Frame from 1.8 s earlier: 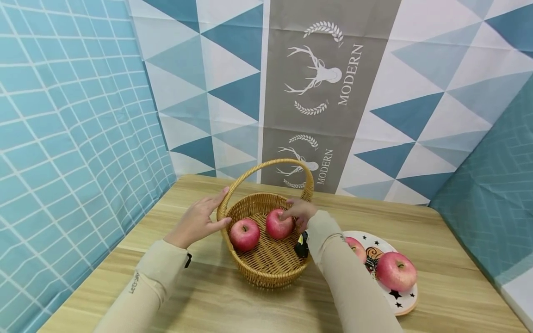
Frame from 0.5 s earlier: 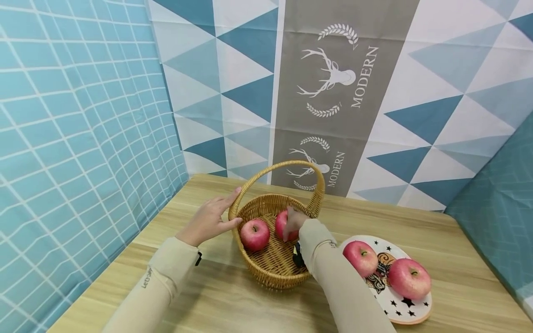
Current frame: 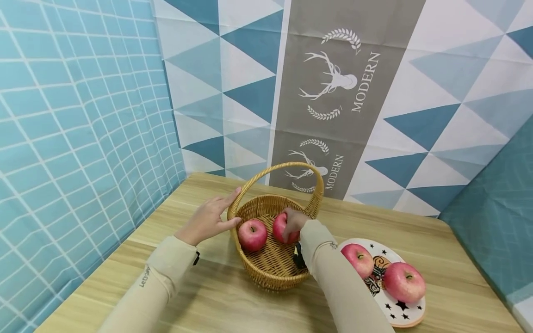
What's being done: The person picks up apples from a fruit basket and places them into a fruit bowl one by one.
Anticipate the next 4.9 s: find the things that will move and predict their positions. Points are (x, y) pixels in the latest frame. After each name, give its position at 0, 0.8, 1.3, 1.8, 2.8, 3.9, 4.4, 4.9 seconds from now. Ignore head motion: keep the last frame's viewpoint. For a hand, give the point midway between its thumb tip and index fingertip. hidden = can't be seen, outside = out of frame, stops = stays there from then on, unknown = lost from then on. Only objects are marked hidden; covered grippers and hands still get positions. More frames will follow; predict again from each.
red apple: (286, 228) (292, 220) (292, 222) (310, 224) (361, 233) (383, 237) stops
right hand: (279, 229) (286, 222) (287, 224) (306, 226) (355, 238) (380, 239) stops

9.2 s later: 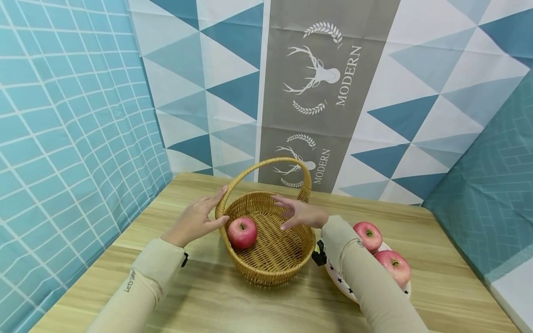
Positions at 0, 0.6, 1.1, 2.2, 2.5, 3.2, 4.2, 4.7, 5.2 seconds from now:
red apple: (242, 232) (242, 232) (242, 232) (242, 232) (240, 232) (241, 234) (247, 229) (246, 225) (255, 223)
right hand: (271, 213) (256, 215) (245, 221) (233, 233) (232, 232) (235, 236) (242, 232) (241, 228) (250, 226)

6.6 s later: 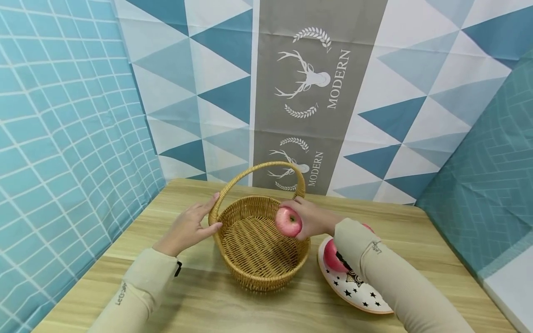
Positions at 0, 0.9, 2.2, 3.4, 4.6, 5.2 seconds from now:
red apple: (289, 221) (313, 225) (355, 244) (367, 274) (365, 285) (362, 287)
right hand: (284, 223) (306, 228) (349, 250) (362, 280) (353, 288) (352, 292)

